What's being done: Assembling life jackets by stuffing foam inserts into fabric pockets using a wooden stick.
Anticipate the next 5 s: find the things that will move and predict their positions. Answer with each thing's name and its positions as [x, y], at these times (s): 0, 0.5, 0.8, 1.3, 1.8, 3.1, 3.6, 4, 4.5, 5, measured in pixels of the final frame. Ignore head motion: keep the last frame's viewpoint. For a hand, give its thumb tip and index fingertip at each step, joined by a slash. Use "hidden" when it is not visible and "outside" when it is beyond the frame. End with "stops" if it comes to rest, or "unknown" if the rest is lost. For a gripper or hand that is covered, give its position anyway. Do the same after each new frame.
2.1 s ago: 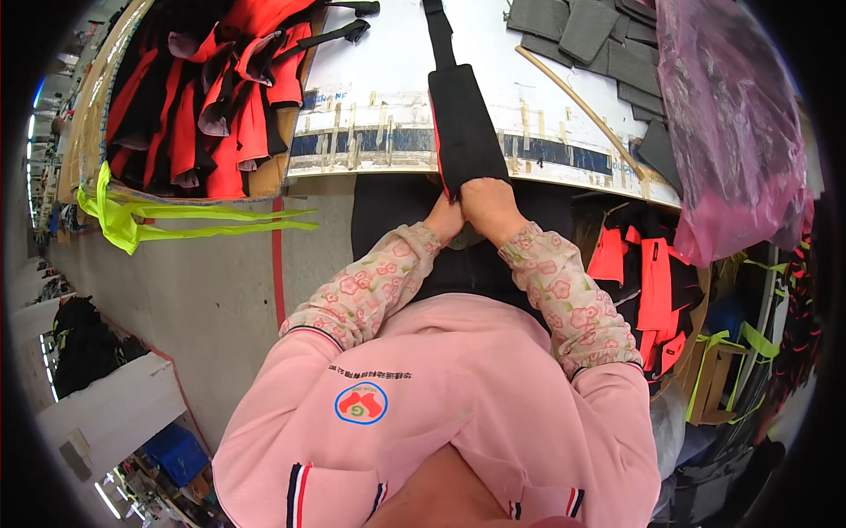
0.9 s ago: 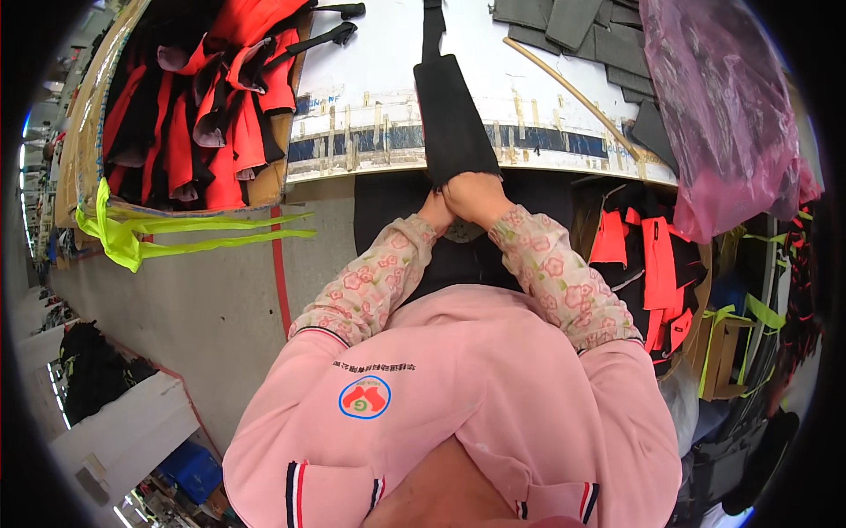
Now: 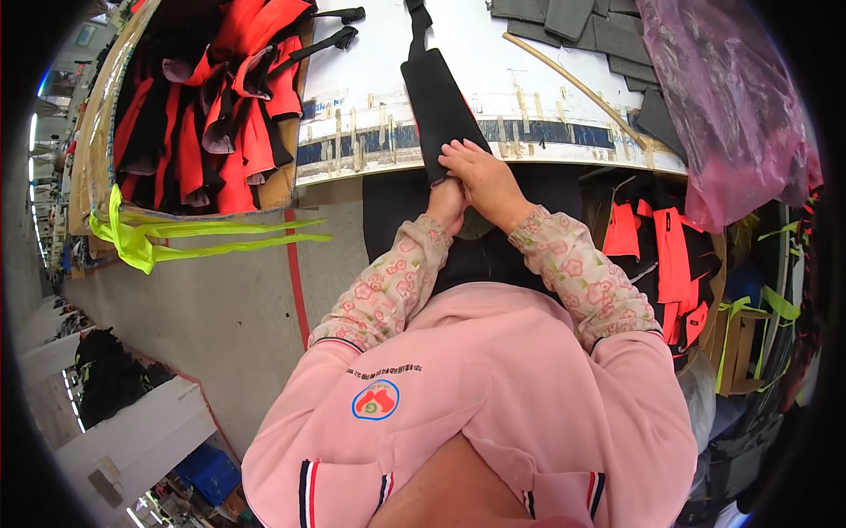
black and neon-red fabric pocket with strap: [443, 112] [442, 110] [436, 115] [436, 130] [438, 128] [762, 323] [713, 354] [704, 336] hidden hidden
left hand: [459, 161]/[472, 155] [430, 154]/[457, 164] [442, 165]/[464, 172] [460, 178]/[467, 196] [457, 178]/[465, 195] [498, 214]/[508, 223] [480, 207]/[491, 217] unknown
right hand: [461, 174]/[445, 158] [457, 178]/[447, 162] [452, 169]/[444, 146] [406, 129]/[409, 84] [420, 137]/[422, 94] [756, 374]/[759, 363] [700, 363]/[696, 369] [701, 340]/[692, 342] [701, 307]/[702, 304] [717, 235]/[720, 232]

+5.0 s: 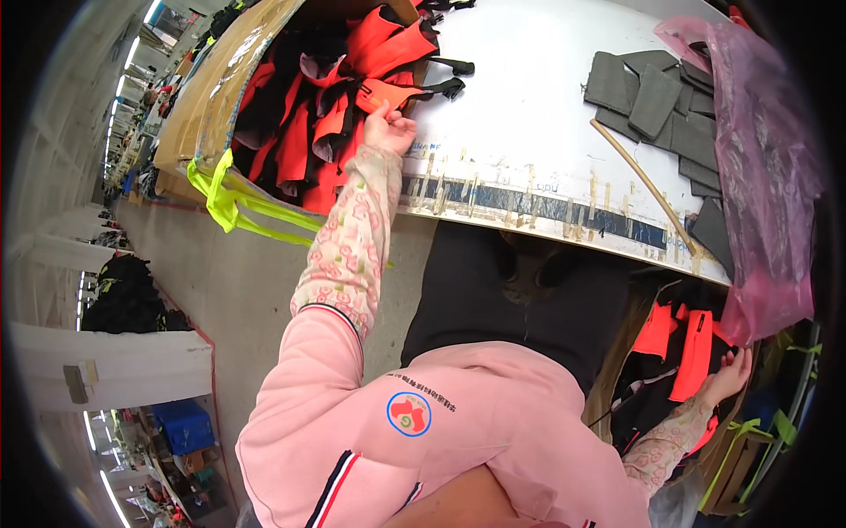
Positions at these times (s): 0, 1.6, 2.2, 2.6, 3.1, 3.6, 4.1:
black and neon-red fabric pocket with strap: hidden [382, 107] [446, 119] stops
black and neon-red fabric pocket with strap: [386, 96] [425, 138] stops
left hand: [384, 99]/[393, 111] [430, 143]/[417, 119] [524, 236]/[538, 228] [526, 252]/[530, 238] [525, 233]/[539, 238] [524, 239]/[540, 247] [520, 222]/[536, 233]

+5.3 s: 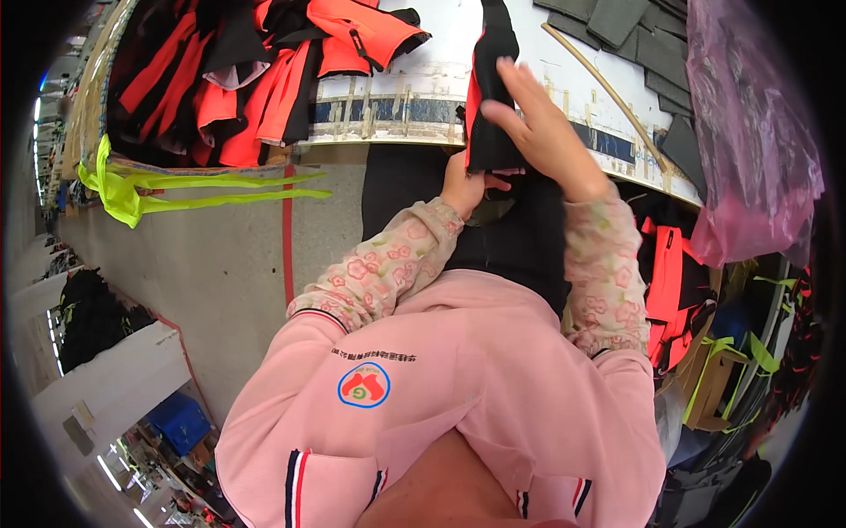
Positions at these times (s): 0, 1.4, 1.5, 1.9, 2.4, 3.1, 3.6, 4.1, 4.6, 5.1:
black and neon-red fabric pocket with strap: [493, 103] [491, 101] [494, 102] [502, 108] [500, 107] [499, 107] [496, 103] [501, 103] [514, 106] [473, 63]
long wooden stick: [609, 92] [594, 75] [599, 81] [600, 93] [547, 236] [507, 187] [500, 188] [512, 198] [488, 196] [504, 219]
left hand: [490, 153]/[508, 150] [487, 143]/[509, 152] [489, 143]/[512, 152] [500, 148]/[519, 153] [492, 149]/[507, 154] [507, 157]/[516, 167] [505, 158]/[517, 166] [507, 159]/[521, 160] [522, 161]/[529, 154] [487, 121]/[496, 113]
right hand: [486, 129]/[487, 87] [638, 136]/[641, 119] [646, 150]/[647, 136] [648, 157]/[649, 146] [601, 298]/[594, 303] [533, 202]/[527, 212] [533, 197]/[520, 206] [540, 239]/[527, 246] [523, 192]/[512, 198] [582, 237]/[581, 248]

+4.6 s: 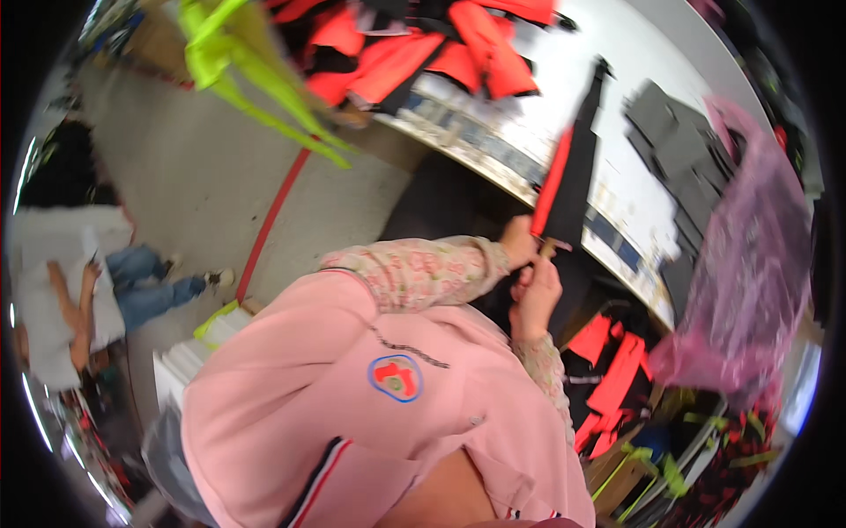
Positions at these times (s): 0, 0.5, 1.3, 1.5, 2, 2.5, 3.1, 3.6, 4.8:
black and neon-red fabric pocket with strap: [566, 185] [556, 134] [547, 142] [550, 144] [547, 143] [551, 143] [548, 146] [551, 144] [553, 152]
long wooden stick: [546, 251] [541, 277] [661, 176] stops
gray foam insert: [685, 148] [685, 148] [685, 148] [685, 148] [685, 148] [685, 148] [683, 145] [599, 197] [566, 257]
left hand: [550, 232]/[558, 229] [541, 186]/[552, 183] [532, 184]/[535, 187] [536, 185]/[541, 191] [532, 183]/[537, 193] [535, 184]/[538, 196] [530, 185]/[533, 199] [535, 181]/[538, 194] [532, 200]/[541, 192]
right hand: [544, 258]/[532, 259] [571, 315]/[565, 324] [668, 218]/[675, 212] [661, 178]/[677, 159] [660, 172]/[669, 162] [652, 167]/[666, 158] [660, 165]/[663, 150] [623, 204]/[645, 185] [561, 276]/[553, 262]

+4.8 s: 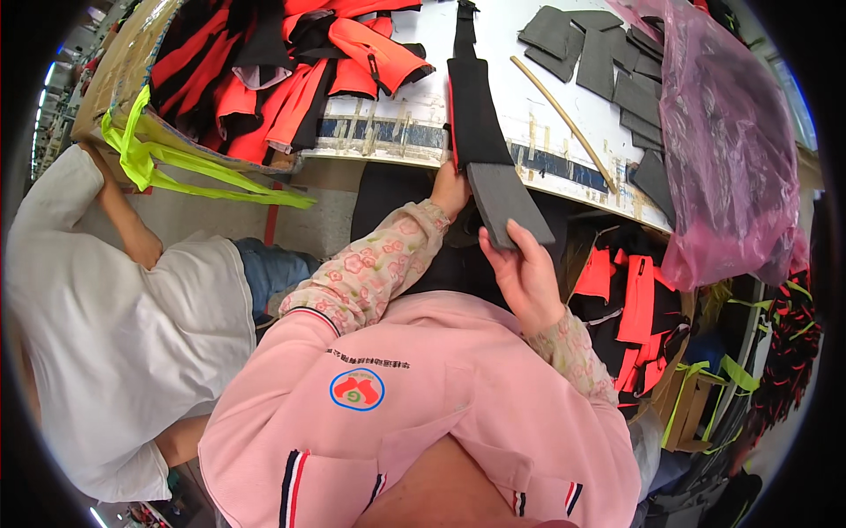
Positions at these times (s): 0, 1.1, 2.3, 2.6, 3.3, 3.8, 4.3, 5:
left hand: [473, 168]/[480, 157] [476, 186]/[484, 183] [481, 193]/[481, 179] [477, 194]/[483, 184] [469, 196]/[475, 200] [458, 166]/[469, 162] [459, 168]/[471, 170] [449, 168]/[460, 181]
right hand: [517, 225]/[505, 214] [471, 195]/[471, 192] [459, 176]/[462, 179] [459, 195]/[471, 202] [453, 188]/[461, 194] [456, 209]/[450, 196] [465, 187]/[456, 159] [456, 182]/[452, 155]

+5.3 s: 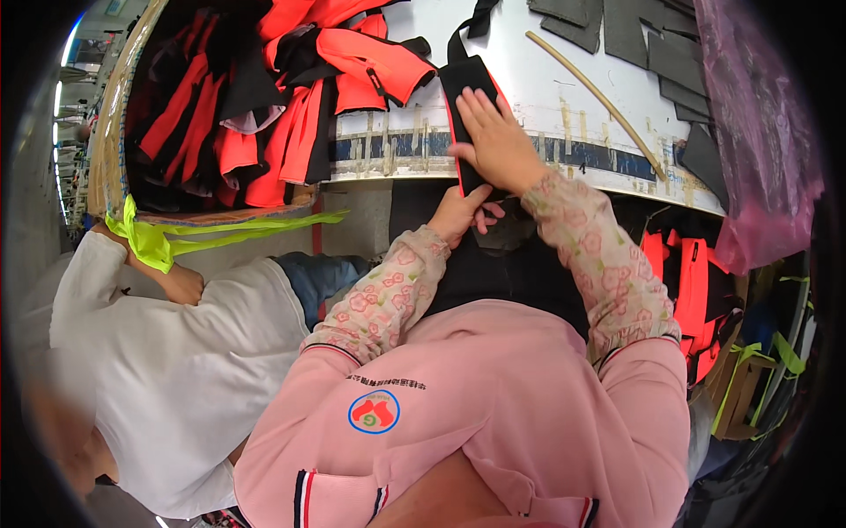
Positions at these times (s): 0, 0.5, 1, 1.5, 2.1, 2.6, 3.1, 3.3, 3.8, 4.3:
black and neon-red fabric pocket with strap: [478, 125] [474, 139] [507, 162] [561, 218] [533, 191] [601, 201] [700, 345] [688, 324] stops
black and neon-red fabric pocket with strap: [375, 63] [375, 63] [375, 63] [375, 63] [375, 63] [375, 63] [375, 63] [374, 61] [517, 134] [554, 136]
left hand: [488, 186]/[497, 201] [492, 187]/[498, 202] [528, 185]/[530, 217] [525, 98]/[560, 99] [517, 112]/[530, 103] [490, 119]/[522, 110] [395, 91]/[392, 103] [386, 79]/[399, 90] [536, 175]/[543, 179] [509, 140]/[494, 88]
right hand: [453, 148]/[464, 99] [456, 115]/[464, 74] [546, 183]/[547, 170] [595, 228]/[591, 202] [633, 192]/[621, 187] [583, 224]/[584, 196] [688, 337]/[679, 317] [675, 310]/[656, 293] [604, 150]/[564, 137] [566, 127]/[529, 104]

